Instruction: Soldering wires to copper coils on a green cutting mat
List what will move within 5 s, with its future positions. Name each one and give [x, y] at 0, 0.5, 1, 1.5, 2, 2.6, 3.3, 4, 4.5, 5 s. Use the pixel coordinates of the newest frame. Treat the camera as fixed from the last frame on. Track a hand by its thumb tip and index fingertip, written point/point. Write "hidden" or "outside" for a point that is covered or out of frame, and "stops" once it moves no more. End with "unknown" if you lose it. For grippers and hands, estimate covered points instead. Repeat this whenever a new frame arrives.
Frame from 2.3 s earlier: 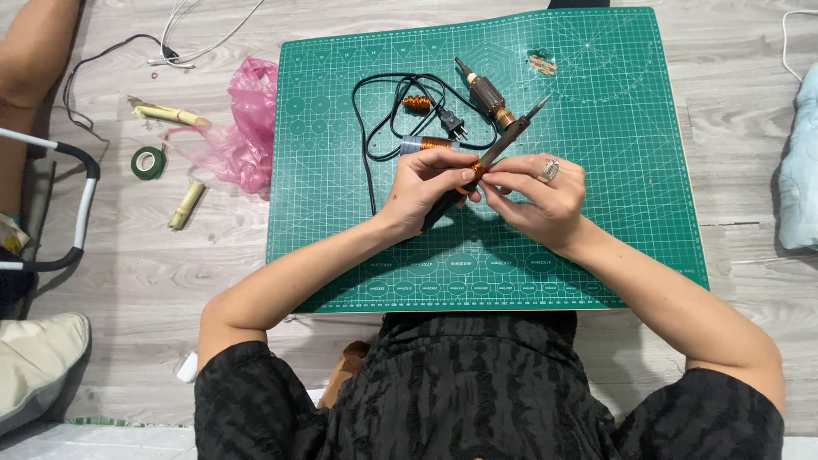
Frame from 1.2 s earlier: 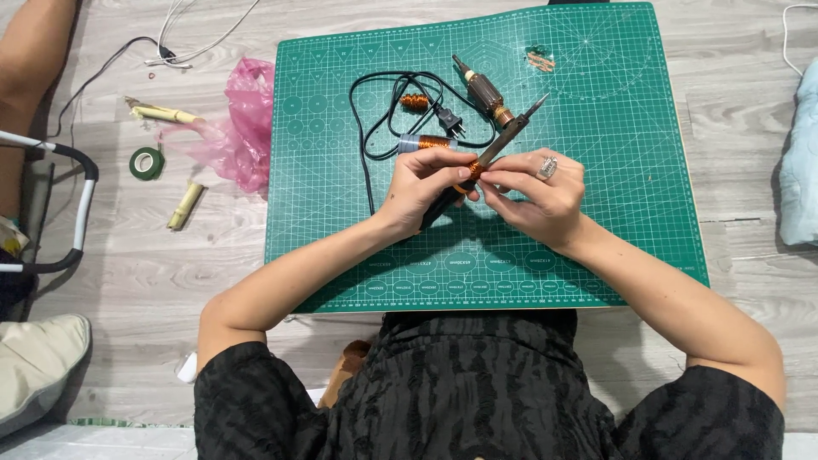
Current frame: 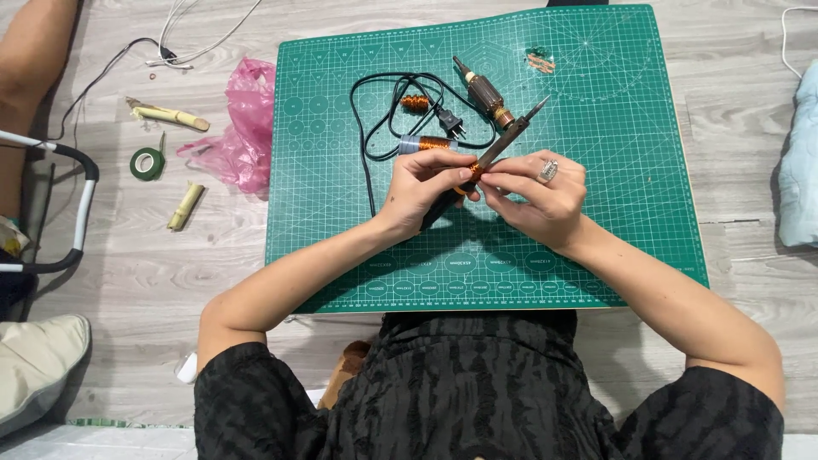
black and orange soldering iron: [473, 174] [473, 175] [472, 173] [470, 171] [470, 176] [475, 178] [468, 178] [465, 196] stops
left hand: [469, 171]/[474, 157] [471, 171]/[474, 158] [472, 174]/[473, 161] [473, 173]/[472, 156] [475, 180]/[474, 160] [472, 182]/[473, 165] [463, 165]/[472, 156] [475, 191]/[479, 167] [459, 201]/[476, 153] [468, 204]/[471, 176]
right hand: [479, 171]/[486, 180] [478, 170]/[485, 179] [479, 176]/[484, 183] [482, 174]/[482, 176] [485, 173]/[485, 176] [486, 182]/[489, 184] [486, 173]/[491, 179] [490, 180]/[494, 183] [471, 200]/[470, 188] [475, 185]/[473, 180]

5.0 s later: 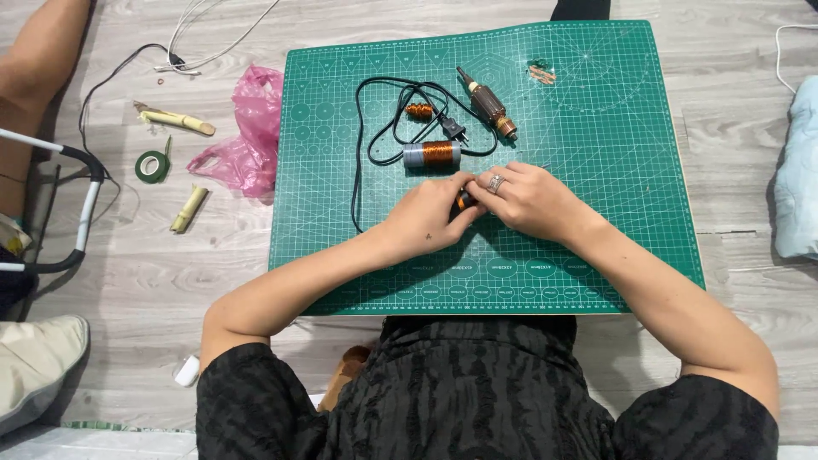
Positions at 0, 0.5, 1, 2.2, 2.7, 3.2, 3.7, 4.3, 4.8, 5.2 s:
left hand: [470, 210]/[473, 183] [468, 210]/[467, 197] [465, 219]/[456, 229] [459, 199]/[478, 165] [469, 221]/[473, 192] [454, 199]/[478, 165] [463, 201]/[484, 168] [473, 187]/[470, 181] [475, 189]/[473, 177] [473, 203]/[466, 187]
right hand: [477, 192]/[475, 186] [482, 198]/[475, 191] [470, 198]/[471, 199] [477, 198]/[481, 194] [471, 197]/[473, 194] [478, 206]/[484, 202] [481, 211]/[482, 206] [486, 197]/[485, 190] [486, 196]/[486, 187] [486, 201]/[496, 198]

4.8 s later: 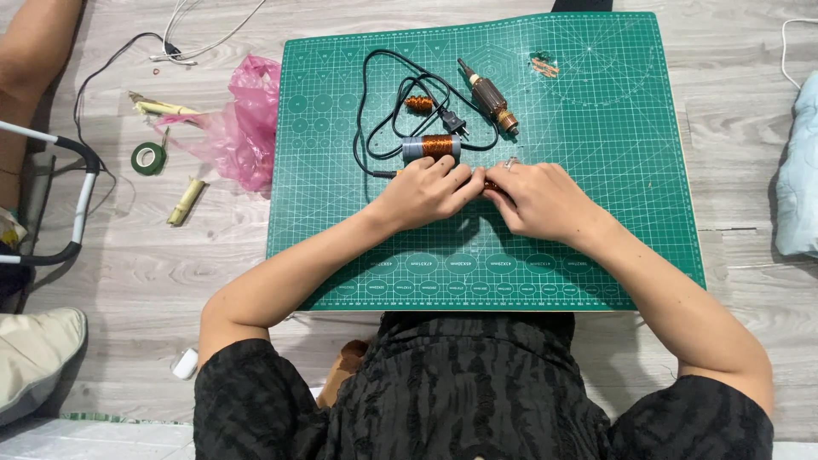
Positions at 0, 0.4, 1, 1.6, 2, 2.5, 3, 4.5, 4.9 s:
left hand: [477, 184]/[475, 171] [474, 198]/[468, 181] [474, 195]/[468, 180] [470, 201]/[467, 189] [466, 194]/[473, 182] [473, 200]/[476, 158] [473, 189]/[502, 178] [466, 206]/[459, 226] [471, 201]/[464, 182]
right hand: [488, 190]/[488, 181] [488, 195]/[498, 193] [487, 193]/[502, 194] [478, 193]/[487, 192] [487, 177]/[483, 159] [488, 187]/[495, 185] [499, 196]/[518, 201] [483, 188]/[490, 185] [495, 194]/[503, 190]

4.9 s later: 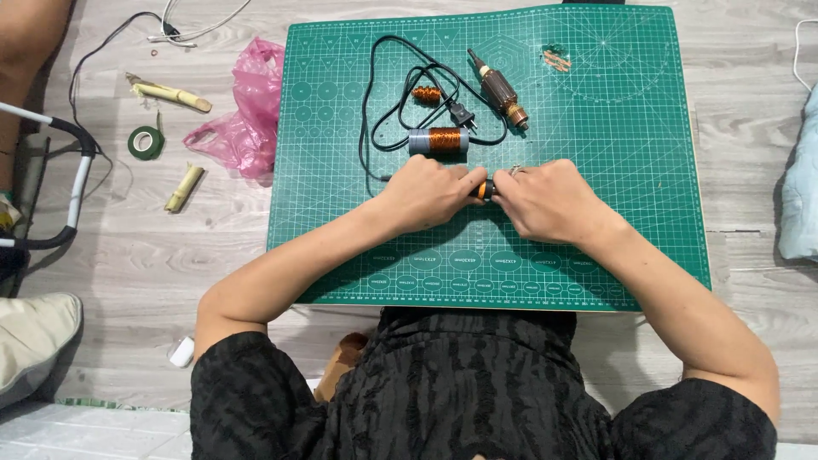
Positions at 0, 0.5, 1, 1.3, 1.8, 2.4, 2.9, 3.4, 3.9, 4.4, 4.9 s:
black and orange soldering iron: [483, 190] [479, 185] [463, 131] [383, 75] [392, 88] [383, 94] stops
small copper wire coil: [427, 93] [427, 93] [427, 93] [427, 93] [427, 93] hidden hidden hidden [479, 172] [489, 152] [494, 146]
motor armature with metal shaft: [498, 89] [498, 89] [498, 89] [498, 89] [498, 89] [502, 97] [510, 117] stops
left hand: [477, 195]/[470, 176] [471, 188]/[471, 169] [461, 130]/[452, 122] [379, 93]/[364, 48] [388, 100]/[391, 71] [417, 114]/[431, 101] [473, 155]/[491, 148] [479, 180]/[502, 168] [470, 184]/[495, 176] [470, 153]/[473, 152] [468, 147]/[470, 145]
right hand: [502, 189]/[510, 185] [496, 191]/[503, 184] [519, 143]/[571, 98] [507, 150]/[510, 113] [501, 157]/[505, 128] [516, 144]/[509, 134] [502, 167]/[505, 162] [504, 162]/[502, 164] [496, 172]/[488, 170] [505, 160]/[500, 154] [513, 150]/[502, 141]

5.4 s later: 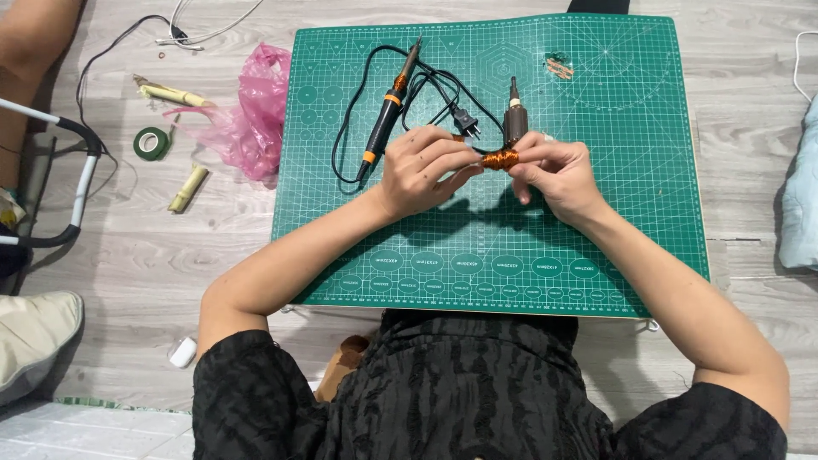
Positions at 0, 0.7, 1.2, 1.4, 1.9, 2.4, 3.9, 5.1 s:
left hand: [479, 159]/[480, 155] [485, 165]/[486, 147] [487, 165]/[488, 154] [485, 162]/[486, 151] [485, 163]/[490, 137] [492, 171]/[499, 148] [482, 155]/[491, 147] [487, 167]/[497, 148]
right hand: [515, 167]/[510, 156] [506, 170]/[506, 163] [502, 179]/[503, 168] [505, 175]/[504, 165] [505, 169]/[507, 152] [497, 182]/[500, 150] [505, 175]/[499, 152] [501, 172]/[499, 172]

